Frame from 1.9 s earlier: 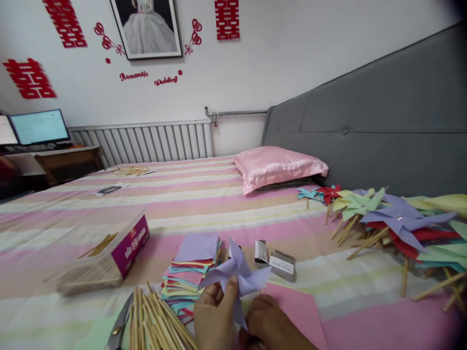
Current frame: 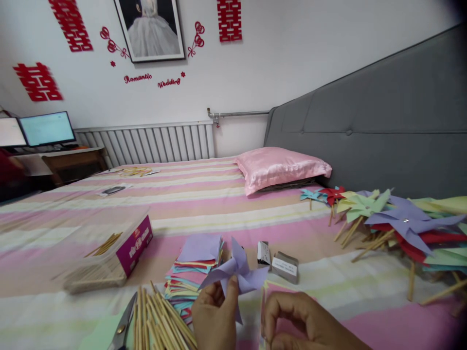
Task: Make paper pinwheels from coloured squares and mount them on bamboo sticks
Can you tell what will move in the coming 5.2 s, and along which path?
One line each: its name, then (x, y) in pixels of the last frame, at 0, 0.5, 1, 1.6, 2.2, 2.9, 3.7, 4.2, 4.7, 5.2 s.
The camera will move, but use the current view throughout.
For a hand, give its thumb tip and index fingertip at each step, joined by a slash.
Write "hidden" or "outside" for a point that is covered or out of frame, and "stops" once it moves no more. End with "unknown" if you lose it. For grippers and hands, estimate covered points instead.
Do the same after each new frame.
purple paper pinwheel: (235, 274) (255, 278) (257, 280) (257, 281) (259, 281) (264, 284) (267, 287) (267, 288) (268, 288) (272, 287)
left hand: (240, 274)/(237, 272) (261, 285)/(260, 281) (270, 289)/(265, 308) (269, 286)/(267, 306) (266, 289)/(266, 281) (266, 293)/(268, 283) (270, 293)/(270, 292) (271, 294)/(269, 297) (273, 296)/(270, 301) (284, 299)/(280, 293)
right hand: (266, 343)/(269, 345) (269, 299)/(270, 306) (267, 293)/(265, 299) (268, 290)/(268, 301) (269, 288)/(273, 302) (267, 289)/(257, 274) (267, 289)/(256, 278) (266, 288)/(257, 282) (266, 289)/(258, 285) (270, 291)/(262, 283)

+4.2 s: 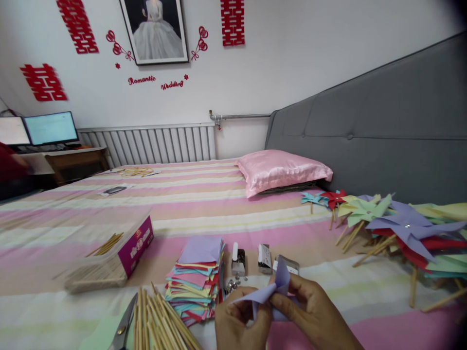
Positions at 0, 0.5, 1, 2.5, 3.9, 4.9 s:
purple paper pinwheel: (269, 291) (270, 291) (274, 290) (274, 296) (273, 334) (267, 334)
bamboo stick: hidden hidden hidden hidden (246, 305) (253, 316)
left hand: (273, 297)/(271, 300) (275, 299)/(272, 304) (286, 302)/(282, 296) (174, 335)/(186, 339) (244, 311)/(243, 313) (245, 321)/(249, 325)
right hand: (269, 291)/(259, 285) (268, 292)/(260, 288) (273, 293)/(264, 285) (271, 293)/(269, 293) (277, 328)/(277, 324) (274, 329)/(273, 323)

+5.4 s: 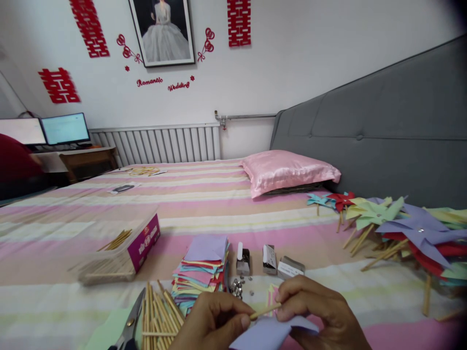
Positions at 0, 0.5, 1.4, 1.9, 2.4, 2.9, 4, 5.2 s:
purple paper pinwheel: (273, 332) (275, 332) (279, 332) (279, 331) (282, 330) (289, 289) (260, 251) (248, 241)
bamboo stick: (258, 313) (258, 314) (259, 315) (261, 315) (266, 320) (254, 307) (247, 279) (254, 284)
silver thumbtack: hidden hidden hidden hidden hidden hidden (260, 248) (247, 240)
left hand: (252, 317)/(254, 323) (251, 317)/(253, 324) (253, 320)/(255, 328) (254, 319)/(259, 325) (263, 326)/(273, 338) (258, 313)/(261, 316) (255, 286)/(258, 294) (261, 281)/(263, 276)
right hand: (280, 326)/(279, 322) (281, 323)/(281, 324) (279, 326)/(282, 327) (280, 322)/(284, 326) (285, 318)/(290, 324) (285, 295)/(289, 289) (300, 265)/(295, 247) (270, 297)/(271, 296)

